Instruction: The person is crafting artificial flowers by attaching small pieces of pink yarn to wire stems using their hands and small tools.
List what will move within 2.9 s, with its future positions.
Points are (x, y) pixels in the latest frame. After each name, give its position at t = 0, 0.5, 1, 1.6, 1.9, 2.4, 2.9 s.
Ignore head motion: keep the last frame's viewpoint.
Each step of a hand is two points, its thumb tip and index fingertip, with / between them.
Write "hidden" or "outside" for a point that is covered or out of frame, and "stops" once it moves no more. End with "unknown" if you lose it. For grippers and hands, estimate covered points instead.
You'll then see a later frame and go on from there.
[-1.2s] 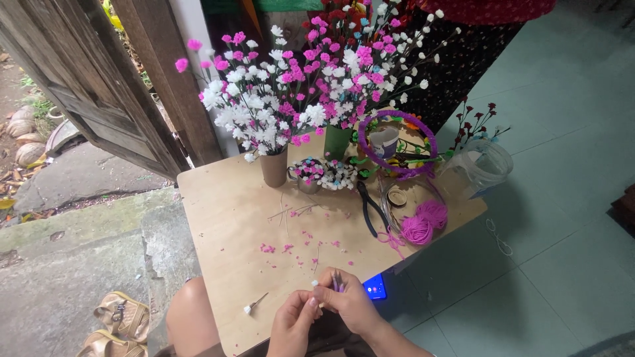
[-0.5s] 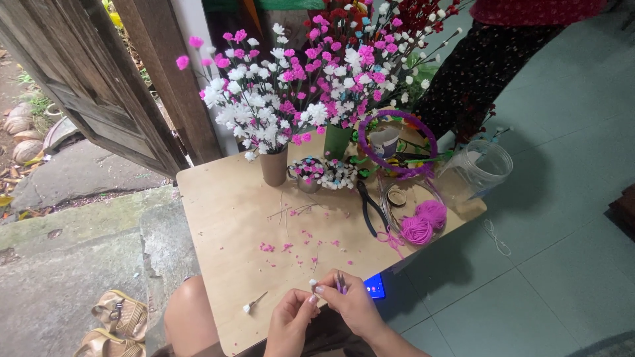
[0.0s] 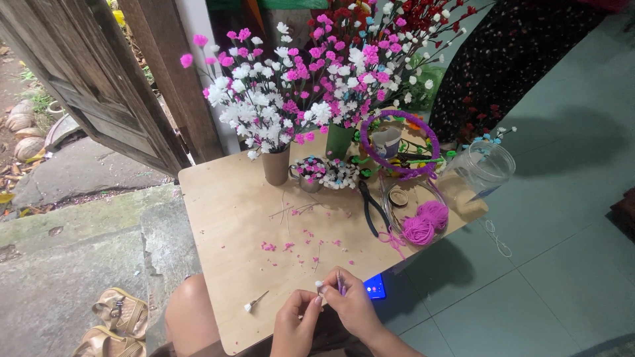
small purple thread snips: (341, 284) (341, 285) (344, 283) (345, 288) (345, 289) (355, 288) (354, 284)
left hand: (318, 300)/(321, 305) (317, 296)/(319, 302) (321, 298)/(324, 306) (320, 299)/(320, 304) (321, 301)/(322, 306) (322, 301)/(328, 308) (311, 289)/(313, 295)
right hand: (321, 287)/(329, 294) (320, 286)/(326, 293) (334, 284)/(337, 294) (323, 291)/(326, 295) (324, 290)/(330, 297) (338, 280)/(349, 303) (336, 281)/(330, 269)

